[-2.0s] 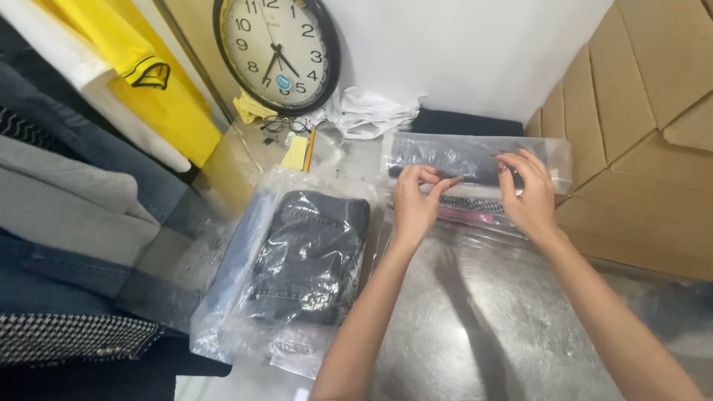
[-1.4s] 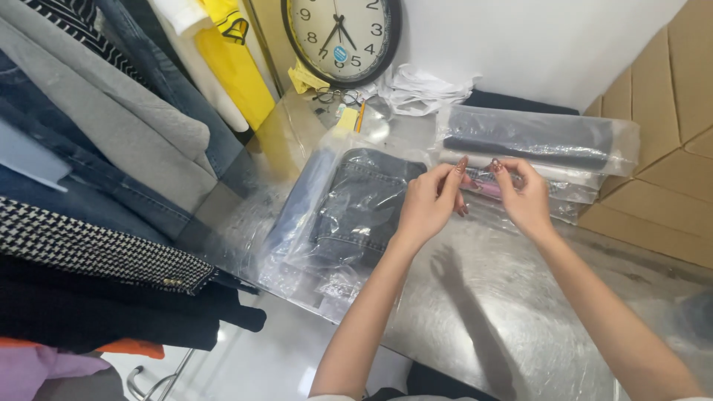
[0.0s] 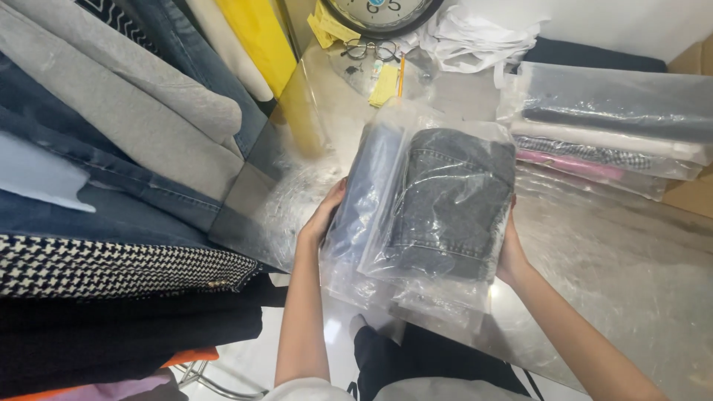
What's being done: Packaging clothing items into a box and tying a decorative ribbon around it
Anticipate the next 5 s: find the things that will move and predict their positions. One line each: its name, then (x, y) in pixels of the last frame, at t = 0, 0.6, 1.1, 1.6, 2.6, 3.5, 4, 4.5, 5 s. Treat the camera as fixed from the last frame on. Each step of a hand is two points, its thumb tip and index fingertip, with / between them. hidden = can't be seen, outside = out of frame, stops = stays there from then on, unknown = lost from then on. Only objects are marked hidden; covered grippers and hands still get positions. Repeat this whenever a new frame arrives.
stack of bagged jeans and clothes: (426, 212) (413, 210) (368, 197) (343, 183) (325, 179) (273, 170) stops
left hand: (356, 177)/(356, 170) (335, 186)/(336, 177) (283, 171)/(291, 165) (260, 158)/(271, 150) (240, 155)/(247, 147) (481, 234)/(461, 224) (545, 261)/(527, 251) (561, 246)/(539, 244) (533, 234)/(517, 238)
right hand: (509, 190)/(466, 194) (477, 184)/(447, 192) (405, 166)/(392, 179) (356, 152)/(357, 168) (337, 138)/(344, 156) (559, 203)/(538, 217) (638, 242)/(619, 257) (650, 249)/(633, 259) (625, 248)/(606, 255)

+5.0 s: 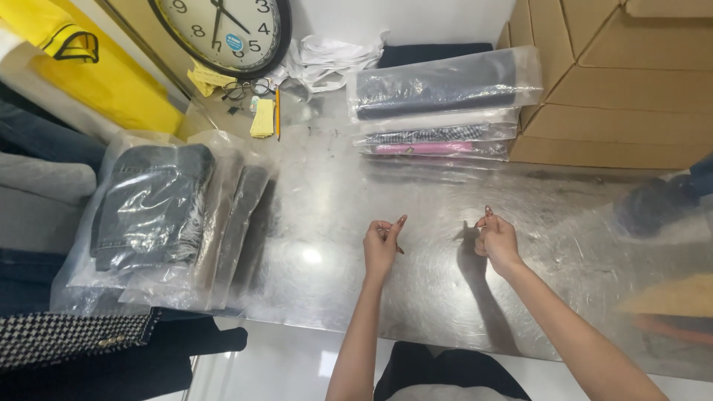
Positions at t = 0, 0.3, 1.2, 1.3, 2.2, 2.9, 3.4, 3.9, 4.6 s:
folded black garment: (435, 53) (435, 53) (435, 53) (435, 53) (435, 53) (435, 53) (444, 80) (445, 91) (421, 17)
left hand: (401, 221)/(394, 228) (394, 230)/(387, 231) (417, 236)/(398, 218) (417, 236)/(398, 218) (399, 216)/(393, 207) (341, 154)/(346, 155) (339, 146)/(350, 153) (343, 150)/(348, 153) (327, 120)/(332, 120)
right hand: (491, 214)/(477, 224) (502, 220)/(495, 225) (487, 225)/(485, 206) (485, 225)/(483, 205) (470, 221)/(480, 199) (416, 17)/(412, 25) (442, 74)/(438, 53) (441, 94)/(449, 82) (429, 25)/(435, 6)

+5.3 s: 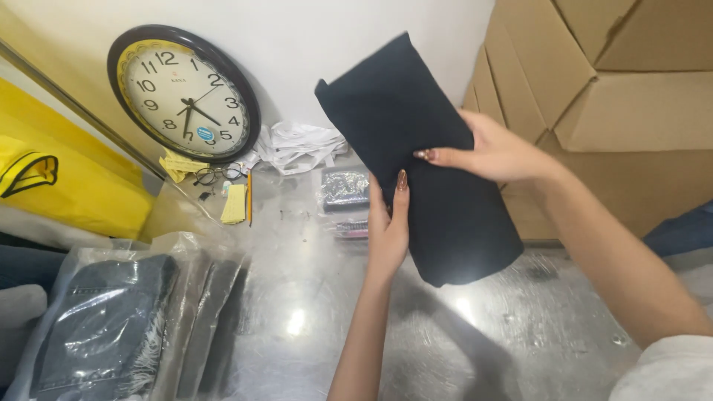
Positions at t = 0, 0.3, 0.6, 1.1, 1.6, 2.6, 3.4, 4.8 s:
folded black garment: (421, 162) (485, 270) (541, 331) (578, 357) (589, 330) (608, 332) stops
clear plastic zip bag: hidden hidden hidden hidden (206, 389) (206, 389) (311, 349) (448, 357)
left hand: (405, 179)/(370, 153) (474, 257)/(465, 244) (542, 316)/(532, 306) (551, 340)/(537, 334) (537, 335)/(538, 329) (399, 325)/(396, 310) (372, 312)/(352, 296) (344, 332)/(345, 331)
right hand: (419, 159)/(416, 132) (492, 238)/(484, 237) (566, 291)/(545, 289) (600, 332)/(592, 327) (603, 307)/(609, 302) (503, 311)/(495, 291) (395, 364)/(391, 338) (463, 340)/(468, 309)

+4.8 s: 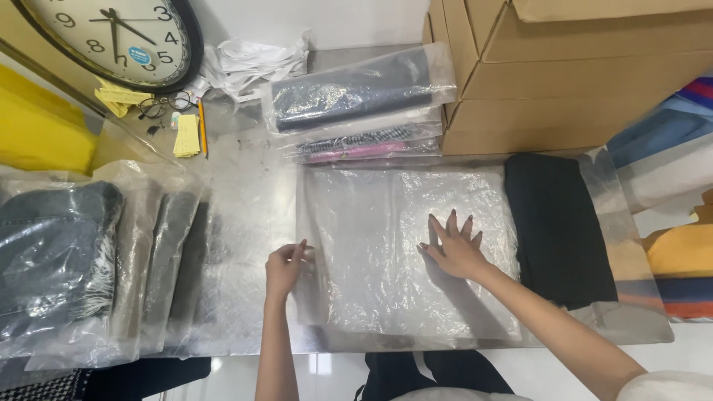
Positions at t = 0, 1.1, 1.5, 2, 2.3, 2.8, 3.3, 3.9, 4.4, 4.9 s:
clear plastic zip bag: (407, 254) (444, 223) (437, 227) (383, 245) (388, 242) (392, 238) (388, 233) (368, 241) (366, 247) (372, 248)
left hand: (311, 247)/(312, 248) (390, 225)/(398, 222) (369, 220)/(361, 209) (379, 226)/(357, 215) (432, 177)/(434, 165) (453, 164)/(447, 167) (437, 153)/(438, 164) (382, 127)/(383, 138) (368, 118)/(371, 130) (416, 127)/(399, 115)
right hand: (426, 246)/(432, 219) (456, 162)/(434, 162) (503, 167)/(491, 179) (466, 192)/(457, 189) (469, 189)/(463, 185) (470, 166)/(458, 172) (451, 167)/(447, 175) (470, 230)/(472, 236) (488, 259)/(490, 263) (454, 242)/(457, 243)

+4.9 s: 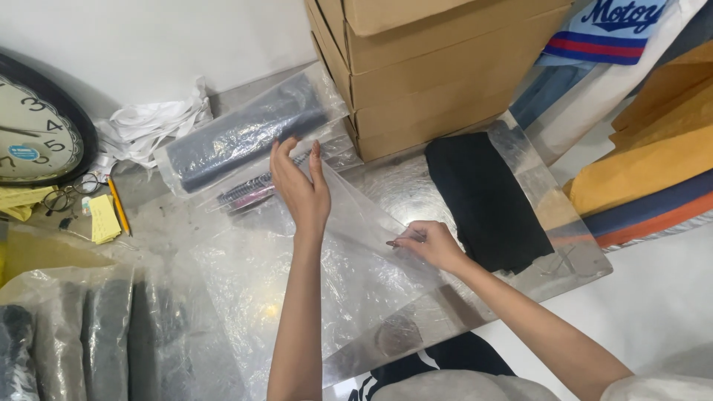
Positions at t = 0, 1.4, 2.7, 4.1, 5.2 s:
folded black garment: (487, 200) (487, 201) (493, 191) (459, 158) (519, 223)
clear plastic zip bag: (312, 278) (326, 265) stops
left hand: (314, 150)/(295, 144) (425, 219)/(420, 189) (442, 175)/(449, 178) (434, 152)/(427, 156) (429, 208)/(403, 218)
right hand: (395, 244)/(398, 243) (501, 200)/(530, 185) (522, 171)/(500, 176) (498, 210)/(488, 224) (511, 203)/(507, 198)

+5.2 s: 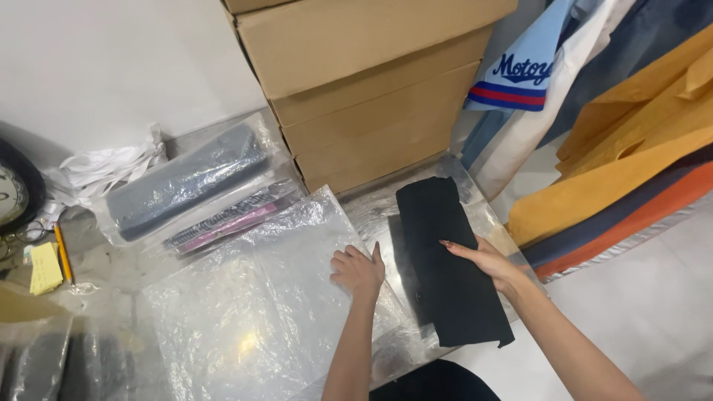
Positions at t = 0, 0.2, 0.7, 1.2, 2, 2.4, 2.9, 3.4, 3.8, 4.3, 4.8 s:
folded black garment: (451, 262) (452, 259) (436, 281) (438, 334) (406, 365) (337, 326) (292, 328) (239, 303) (242, 298) (231, 303) (232, 303)
clear plastic zip bag: (273, 310) (274, 307) (281, 315) (274, 335) (262, 385) outside (308, 329) (314, 337) (330, 320) (332, 318) (326, 319)
left hand: (378, 246)/(354, 256) (367, 251)/(357, 257) (367, 273)/(358, 258) (371, 293)/(370, 289) (370, 360)/(383, 342) (368, 389)/(357, 348) (279, 399)/outside outside (248, 388)/(265, 384) (270, 375)/(274, 374) (240, 374)/(255, 374)
right hand: (445, 242)/(445, 236) (447, 239)/(446, 233) (425, 274)/(415, 263) (411, 342)/(394, 322) (386, 360)/(376, 341) (340, 317)/(340, 299) (274, 308)/(278, 299) (229, 288)/(257, 283) (238, 290)/(269, 272) (225, 340)/(251, 318) (257, 292)/(279, 267)

